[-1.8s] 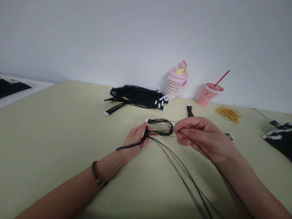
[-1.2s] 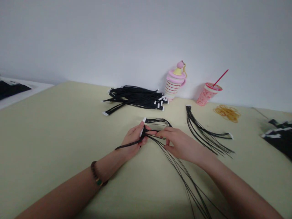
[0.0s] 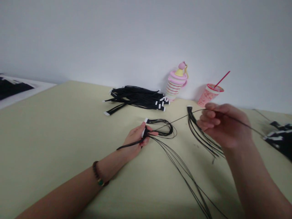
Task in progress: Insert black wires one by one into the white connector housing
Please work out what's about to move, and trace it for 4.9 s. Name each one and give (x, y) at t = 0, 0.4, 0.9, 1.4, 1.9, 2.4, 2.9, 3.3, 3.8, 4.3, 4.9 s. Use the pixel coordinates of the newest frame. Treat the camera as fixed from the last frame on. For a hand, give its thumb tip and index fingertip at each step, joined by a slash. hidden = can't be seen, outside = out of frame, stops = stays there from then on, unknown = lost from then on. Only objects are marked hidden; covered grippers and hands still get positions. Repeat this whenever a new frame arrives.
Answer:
black wire harness with white connectors: (151, 133) (151, 135) (150, 136) (150, 136) (151, 136) (149, 139) (150, 140) (150, 140) stops
left hand: (146, 122)/(150, 129) (148, 123)/(151, 132) (150, 124)/(153, 136) (150, 124)/(153, 134) (150, 124)/(153, 134) (151, 127)/(153, 140) (151, 127)/(153, 140) (151, 127)/(153, 140) (151, 127)/(153, 140) (151, 127)/(154, 141) (152, 129)/(154, 143)
right hand: (211, 111)/(209, 111) (221, 100)/(219, 101) (157, 135)/(158, 139) (194, 109)/(193, 111) (192, 109)/(192, 112) (158, 140)/(158, 144) (159, 139)/(158, 143) (158, 139)/(158, 143) (158, 140)/(157, 144) stops

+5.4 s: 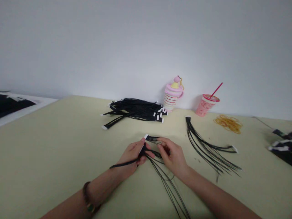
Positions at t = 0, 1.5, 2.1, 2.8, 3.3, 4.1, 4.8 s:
black wire harness with white connectors: (147, 150) (148, 149) (149, 152) (149, 152) (150, 153) (151, 156) (149, 158)
left hand: (147, 139)/(150, 148) (145, 139)/(150, 147) (148, 140)/(152, 150) (148, 139)/(151, 149) (149, 141)/(152, 152) (148, 143)/(151, 153) (150, 143)/(152, 157)
right hand: (161, 146)/(158, 141) (155, 159)/(151, 161) (155, 159)/(152, 161) (159, 161)/(161, 167) (162, 158)/(160, 160) (237, 112)/(234, 107) (155, 152)/(154, 155)

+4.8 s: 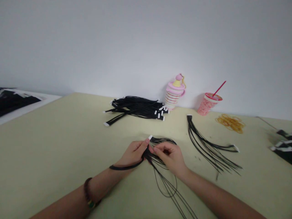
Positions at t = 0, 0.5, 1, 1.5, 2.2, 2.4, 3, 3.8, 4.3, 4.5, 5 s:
black wire harness with white connectors: (150, 155) (151, 157) (151, 159) (150, 158) (151, 158) (151, 158) (151, 158) (152, 163) (154, 161) (155, 173) (163, 180)
left hand: (151, 140)/(152, 154) (151, 142)/(153, 157) (153, 142)/(153, 158) (152, 142)/(151, 156) (152, 142)/(152, 156) (152, 142)/(153, 156) (153, 142)/(154, 157) (157, 148)/(155, 161) (155, 145)/(153, 156) (158, 153)/(155, 166) (163, 160)/(165, 176)
right hand: (155, 149)/(154, 152) (155, 150)/(154, 156) (156, 150)/(155, 157) (157, 150)/(154, 156) (157, 149)/(155, 156) (157, 149)/(155, 156) (157, 150)/(154, 156) (158, 150)/(156, 158) (174, 156)/(174, 142) (183, 181)/(180, 173) (199, 170)/(201, 180)

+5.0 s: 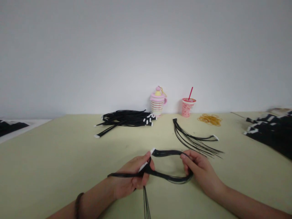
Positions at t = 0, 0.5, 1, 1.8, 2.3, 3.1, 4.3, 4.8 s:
black wire harness with white connectors: (151, 172) (150, 165) (151, 162) (152, 163) (149, 163) (149, 157) (151, 161) (146, 153)
left hand: (149, 153)/(152, 168) (146, 152)/(149, 161) (146, 154)/(151, 159) (149, 156)/(154, 162) (146, 155)/(149, 159) (146, 154)/(151, 155) (149, 153)/(154, 159) (144, 150)/(148, 151)
right hand: (181, 155)/(186, 166) (180, 156)/(179, 152) (178, 187)/(179, 190) (155, 175)/(148, 178) (154, 178)/(149, 180) (154, 166)/(154, 183) (163, 167)/(163, 169) (184, 150)/(181, 150)

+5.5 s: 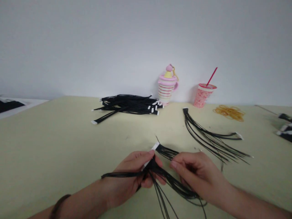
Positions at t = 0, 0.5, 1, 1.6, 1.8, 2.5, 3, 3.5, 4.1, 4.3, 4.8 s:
black wire harness with white connectors: (156, 168) (155, 168) (155, 167) (155, 167) (155, 168) (157, 179) (157, 174) (156, 173) (157, 173) (158, 173) (155, 165)
left hand: (155, 151)/(162, 167) (153, 150)/(159, 164) (154, 151)/(158, 165) (153, 149)/(159, 165) (153, 149)/(159, 164) (162, 158)/(164, 180) (158, 153)/(163, 173) (162, 156)/(161, 170) (159, 156)/(162, 171) (159, 155)/(163, 170) (154, 148)/(158, 162)
right hand: (172, 165)/(179, 180) (182, 180)/(192, 192) (182, 179)/(189, 189) (182, 178)/(190, 190) (181, 179)/(189, 190) (169, 174)/(169, 185) (174, 156)/(173, 160) (183, 152)/(178, 151) (190, 145)/(188, 137) (189, 140)/(192, 132) (187, 205)/(171, 204)

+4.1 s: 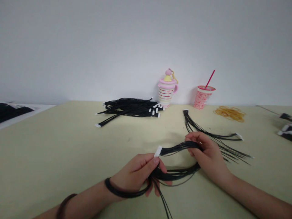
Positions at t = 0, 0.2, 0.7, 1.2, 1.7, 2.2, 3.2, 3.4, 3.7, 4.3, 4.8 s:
black wire harness with white connectors: (159, 173) (159, 173) (156, 165) (157, 167) (157, 168) (158, 168) (159, 168) (159, 171) (159, 170) (158, 171) (158, 175)
left hand: (160, 157)/(163, 171) (160, 156)/(164, 171) (155, 149)/(160, 162) (157, 149)/(162, 164) (156, 150)/(162, 164) (157, 150)/(162, 164) (157, 150)/(163, 165) (160, 154)/(163, 168) (159, 151)/(162, 167) (158, 151)/(163, 167) (160, 154)/(164, 172)
right hand: (190, 146)/(188, 138) (188, 141)/(191, 134) (186, 201)/(171, 202) (177, 197)/(165, 206) (175, 202)/(164, 207) (184, 201)/(168, 205) (174, 198)/(163, 195) (180, 187)/(171, 188) (197, 126)/(195, 129) (184, 150)/(188, 160) (171, 167)/(175, 178)

